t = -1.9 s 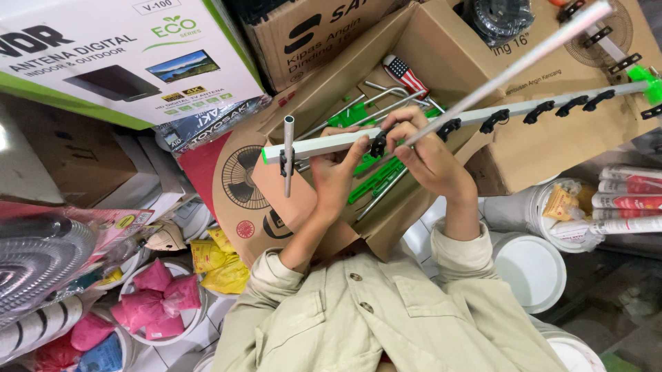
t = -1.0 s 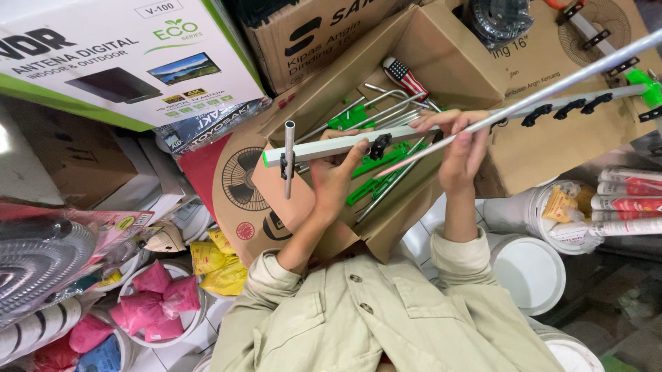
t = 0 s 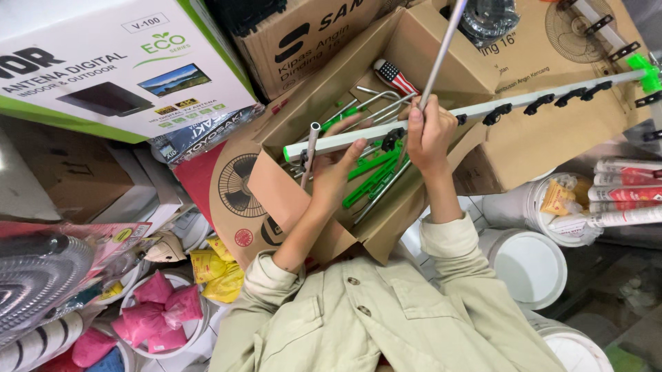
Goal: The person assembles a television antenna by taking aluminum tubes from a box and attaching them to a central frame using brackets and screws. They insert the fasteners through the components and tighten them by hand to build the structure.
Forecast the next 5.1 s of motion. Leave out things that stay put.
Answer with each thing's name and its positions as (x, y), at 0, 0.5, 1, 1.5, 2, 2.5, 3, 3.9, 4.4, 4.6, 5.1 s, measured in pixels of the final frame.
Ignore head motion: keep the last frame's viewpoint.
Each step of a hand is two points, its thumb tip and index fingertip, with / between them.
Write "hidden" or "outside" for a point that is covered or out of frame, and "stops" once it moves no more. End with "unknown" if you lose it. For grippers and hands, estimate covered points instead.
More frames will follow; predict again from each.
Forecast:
long round aluminum tube: (424, 101) (452, 117) (428, 111) (409, 111) (416, 108) (422, 108) (427, 110) (431, 115) (415, 111) (424, 111) (411, 110)
left hand: (362, 143)/(357, 121) (360, 137)/(361, 126) (359, 138)/(359, 126) (358, 138)/(358, 127) (370, 146)/(360, 123) (395, 166)/(372, 123) (391, 164)/(371, 132) (393, 176)/(372, 144) (386, 168)/(372, 129) (397, 169)/(375, 135) (395, 164)/(372, 137)
right hand: (415, 106)/(413, 107) (415, 142)/(416, 136) (405, 136)/(403, 135) (383, 134)/(396, 113) (382, 134)/(384, 123) (390, 132)/(387, 122) (403, 132)/(385, 125) (403, 132)/(395, 137) (394, 125)/(386, 125) (396, 128)/(384, 128) (394, 119)/(382, 125)

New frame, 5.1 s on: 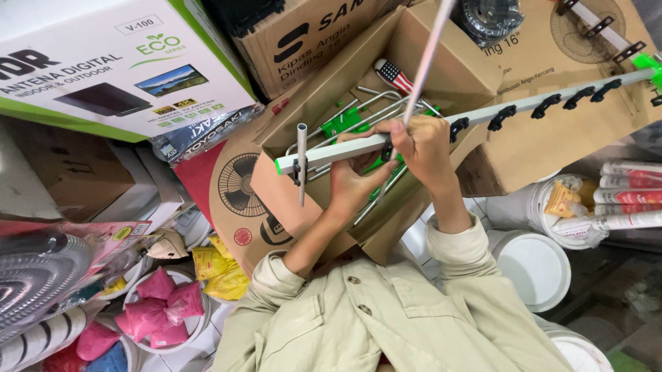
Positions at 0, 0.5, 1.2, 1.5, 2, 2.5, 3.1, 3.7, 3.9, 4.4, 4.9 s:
left hand: (394, 165)/(370, 138) (368, 153)/(363, 141) (362, 150)/(356, 145) stops
right hand: (392, 121)/(380, 127) (388, 135)/(379, 129) (379, 178)/(386, 135) (378, 171)/(389, 140) (424, 133)/(395, 94) (399, 123)/(391, 123) (403, 131)/(388, 120) (400, 134)/(389, 122) (397, 134)/(391, 129) (400, 133)/(388, 114) (390, 140)/(389, 129)

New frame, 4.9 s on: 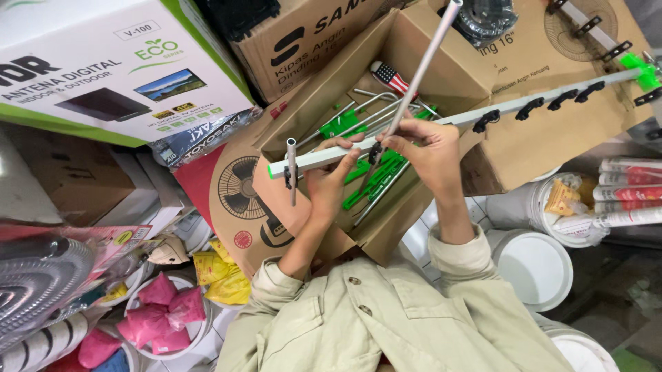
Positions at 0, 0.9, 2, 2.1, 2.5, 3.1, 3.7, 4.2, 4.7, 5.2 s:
square aluminum antenna frame with black brackets and green ends: (456, 121) (455, 120) (454, 119) (454, 119) (451, 113) (446, 103) stops
long round aluminum tube: (397, 119) (392, 119) (393, 118) (394, 120) (391, 113) (381, 101) stops
left hand: (358, 151)/(351, 144) (353, 150)/(348, 144) (357, 146)/(352, 140) (358, 145)/(352, 139) (354, 139)/(349, 132) (348, 123)/(342, 114) stops
right hand: (386, 140)/(385, 130) (389, 128)/(375, 114) (401, 120)/(383, 102) (396, 120)/(384, 107) (395, 113)/(385, 99) (401, 101)/(382, 76) (387, 91)/(371, 73) (383, 90)/(378, 83) (379, 98)/(383, 85) (373, 109)/(372, 95)

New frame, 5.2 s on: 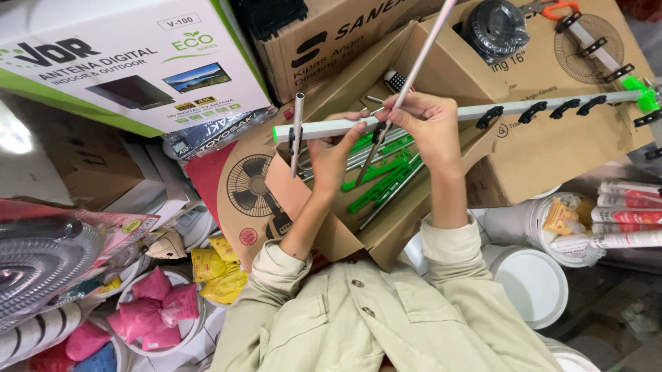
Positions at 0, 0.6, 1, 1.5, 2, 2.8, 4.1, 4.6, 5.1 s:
right hand: (390, 114)/(389, 101) (397, 112)/(395, 100) (402, 120)/(392, 100) (407, 121)/(397, 103) (400, 121)/(394, 107) (395, 119)/(393, 106) (401, 116)/(391, 103) (432, 120)/(430, 106) (390, 174)/(380, 165)

